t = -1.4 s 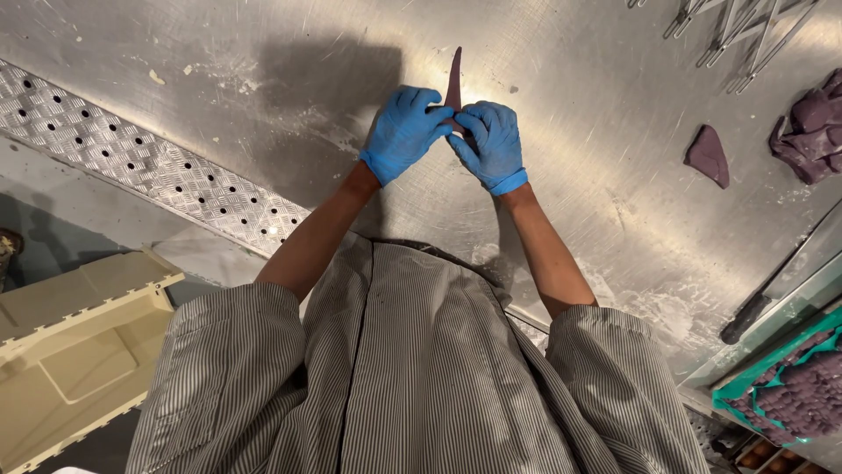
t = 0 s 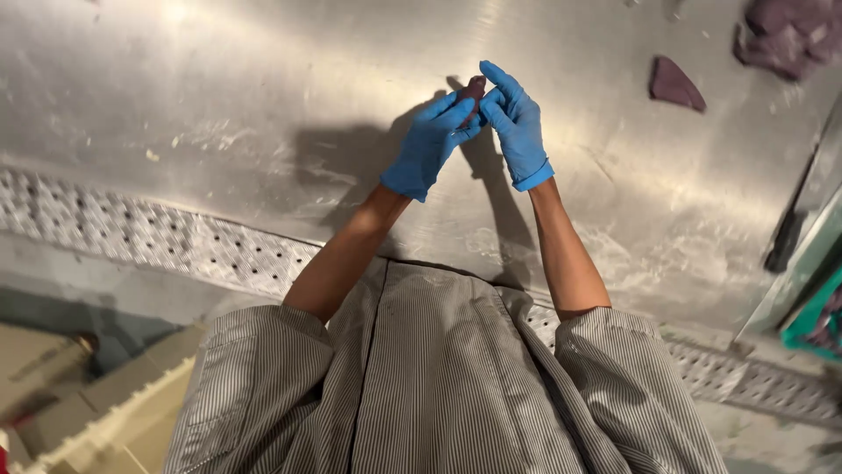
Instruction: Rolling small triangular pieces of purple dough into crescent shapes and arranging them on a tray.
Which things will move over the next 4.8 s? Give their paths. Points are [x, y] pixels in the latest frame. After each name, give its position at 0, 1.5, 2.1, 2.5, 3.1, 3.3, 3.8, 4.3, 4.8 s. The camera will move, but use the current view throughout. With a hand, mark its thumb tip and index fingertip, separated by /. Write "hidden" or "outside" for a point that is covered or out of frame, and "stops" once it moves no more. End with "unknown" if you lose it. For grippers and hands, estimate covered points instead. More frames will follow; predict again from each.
purple dough piece: [471, 100] [763, 163] [815, 61] hidden hidden hidden hidden hidden hidden
purple dough piece: hidden hidden hidden hidden [195, 3] [208, 18] [326, 186] [348, 218] [352, 209]
purple dough piece: hidden hidden hidden hidden [196, 2] [207, 17] [319, 196] [342, 231] [430, 193]
left hand: [465, 106]/[476, 98] [574, 135]/[571, 125] [439, 143]/[442, 140] [343, 149]/[325, 135] [184, 24]/[156, 11] [198, 37]/[181, 37] [326, 196]/[326, 168] [344, 225]/[345, 198] [348, 220]/[353, 212]
right hand: [485, 104]/[486, 67] [756, 163]/[753, 165] [803, 62]/[817, 74] [777, 134]/[785, 132] [598, 187]/[616, 185] [542, 192]/[556, 186] [330, 202]/[337, 177] [351, 229]/[359, 215] [475, 188]/[467, 178]

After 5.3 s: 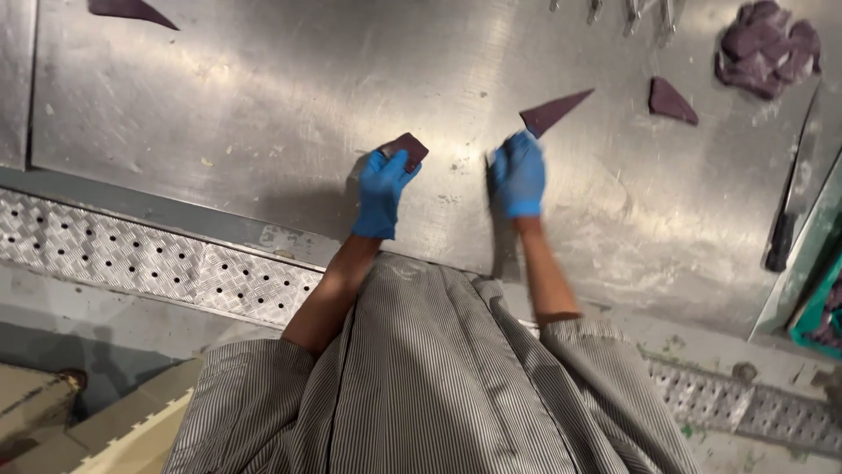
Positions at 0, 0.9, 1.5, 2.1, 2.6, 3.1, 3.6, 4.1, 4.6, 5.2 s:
purple dough piece: [408, 150] [419, 163] [412, 138] [419, 143] [422, 145] [421, 148] [419, 137] [421, 136] [415, 131] [418, 117]
left hand: [403, 162]/[404, 149] [441, 225]/[418, 183] [447, 220]/[422, 177] [406, 185]/[403, 173] [403, 175]/[414, 168] [413, 191]/[407, 177] [417, 169]/[408, 158] [423, 166]/[418, 155] [422, 155]/[416, 140] [426, 133]/[426, 113]
right hand: [498, 152]/[506, 146] [417, 139]/[406, 143] [405, 59]/[392, 69] [438, 180]/[432, 170] [434, 173]/[433, 162] [429, 183]/[431, 170] [423, 175]/[428, 159] [426, 166]/[426, 150] [421, 154]/[422, 137] [424, 133]/[425, 112]

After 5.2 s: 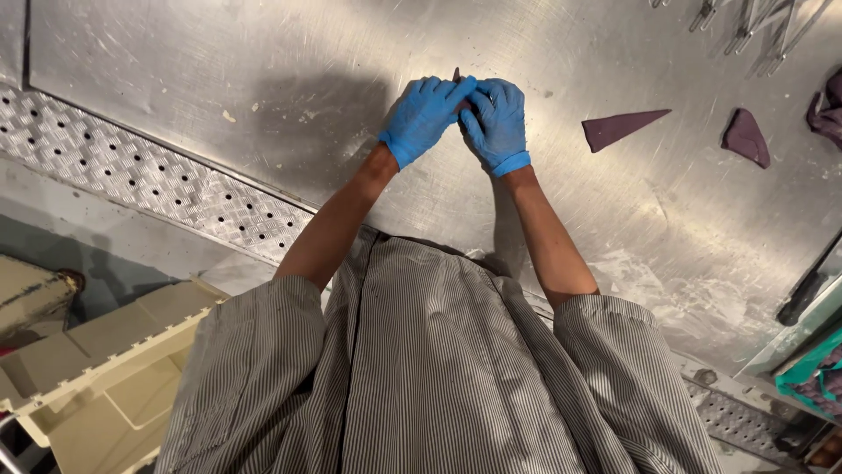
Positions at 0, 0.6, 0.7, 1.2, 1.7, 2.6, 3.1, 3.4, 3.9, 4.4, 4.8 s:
purple dough piece: [458, 90] [490, 99] [495, 104] [564, 127] [667, 214] [837, 182] hidden hidden hidden hidden hidden
purple dough piece: [616, 128] [616, 128] [616, 128] [616, 128] [616, 128] [554, 34] [590, 77] [687, 152] [579, 164] [563, 145] [533, 117]
left hand: [464, 109]/[467, 86] [478, 102]/[488, 94] [488, 105]/[496, 90] [557, 119]/[567, 119] [670, 199]/[670, 188] [476, 40]/[475, 32] [513, 68]/[502, 63] [574, 107]/[578, 93] [519, 147]/[525, 149] [508, 146]/[523, 128] [463, 157]/[464, 134]
right hand: [461, 109]/[468, 85] [498, 111]/[514, 73] [509, 117]/[527, 79] [579, 140]/[601, 112] [678, 228]/[670, 211] [824, 174]/[838, 185] [770, 223]/[770, 217] [597, 179]/[585, 165] [539, 163]/[545, 159] [552, 123]/[524, 116] [520, 91]/[510, 83]

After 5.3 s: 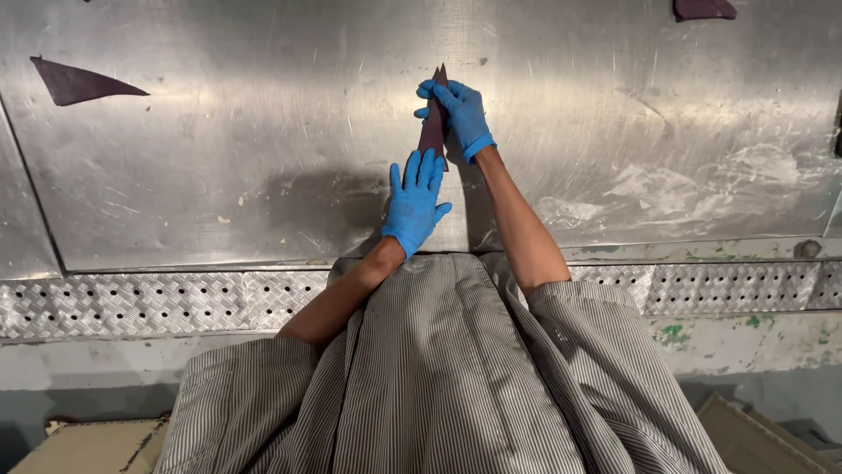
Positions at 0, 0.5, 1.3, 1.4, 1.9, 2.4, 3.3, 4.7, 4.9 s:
purple dough piece: [434, 128] [444, 139] [471, 150] [475, 153] [486, 164] [481, 162] [476, 153] [476, 162] [476, 149]
left hand: [450, 204]/[438, 159] [434, 197]/[431, 162] [420, 175]/[431, 168] [435, 174]/[441, 163] [456, 187]/[456, 174] [463, 196]/[460, 184] [467, 185]/[462, 175] [469, 159]/[473, 127] [463, 138]/[465, 127]
right hand: [437, 85]/[426, 83] [458, 103]/[459, 87] [461, 183]/[465, 174] [462, 182]/[466, 171] [472, 193]/[469, 181] [476, 199]/[480, 187] [471, 187]/[477, 173] [473, 165]/[484, 140] [484, 150]/[501, 110]

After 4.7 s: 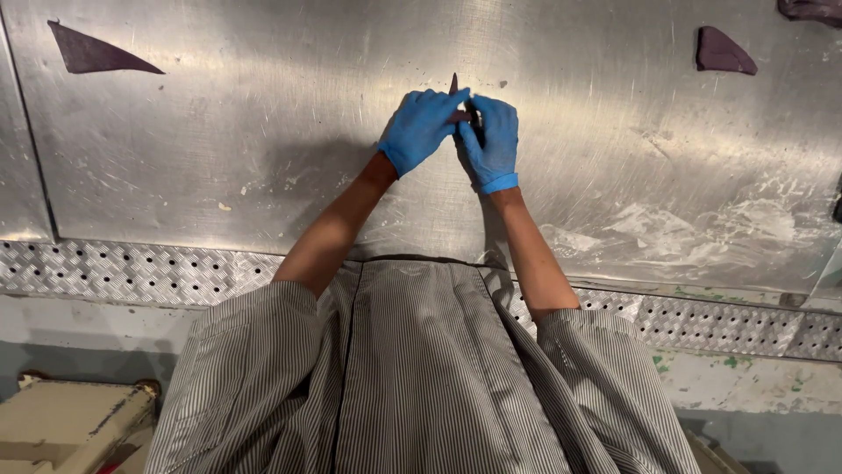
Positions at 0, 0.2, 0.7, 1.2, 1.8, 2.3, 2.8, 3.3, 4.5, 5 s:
purple dough piece: [457, 112] [456, 96] [476, 100] [487, 110] [549, 144] [587, 204] [773, 195] hidden hidden hidden
left hand: [453, 122]/[462, 89] [449, 96]/[454, 87] [470, 104]/[479, 91] [482, 113]/[494, 97] [543, 139]/[562, 141] [557, 188]/[555, 162] [510, 201]/[544, 161] [534, 131]/[543, 85] [525, 69]/[518, 69] [211, 136]/[183, 126]
right hand: [456, 128]/[470, 101] [469, 111]/[492, 72] [486, 112]/[500, 74] [499, 120]/[515, 84] [562, 157]/[577, 127] [595, 210]/[590, 202] [772, 187]/[776, 199] outside outside [735, 169]/[747, 167]

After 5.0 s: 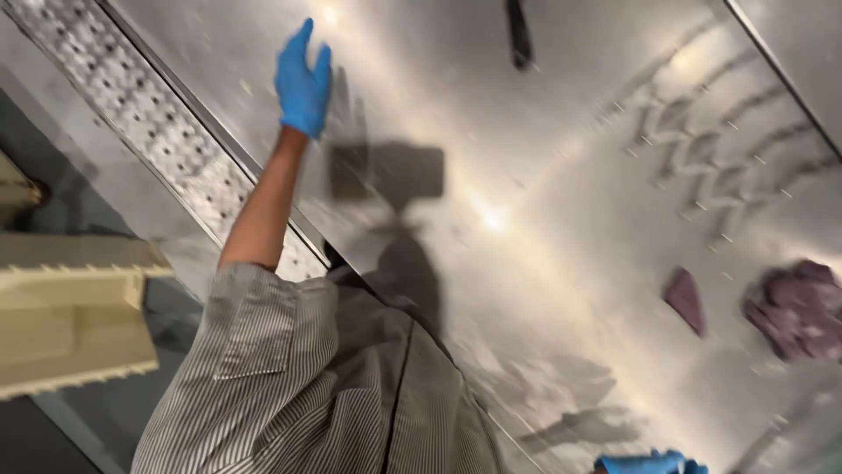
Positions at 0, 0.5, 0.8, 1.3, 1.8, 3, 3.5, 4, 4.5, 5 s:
purple dough piece: hidden outside [322, 15] [373, 250] [433, 252] [443, 230] [452, 238] [463, 237] stops
left hand: [326, 54]/[313, 26] outside outside [396, 198]/[413, 177] [419, 279]/[415, 235] [434, 283]/[448, 249] [425, 241]/[433, 233] [451, 238]/[468, 232] [447, 251]/[446, 238] [453, 243]/[456, 231]
right hand: [674, 450]/[683, 457] [640, 463]/[648, 467] [563, 431]/[571, 432] [438, 243]/[404, 219] [465, 220]/[453, 206] [493, 177]/[495, 166] [462, 263]/[465, 254] [466, 255]/[473, 242] [458, 257]/[469, 248] [458, 250]/[468, 242]

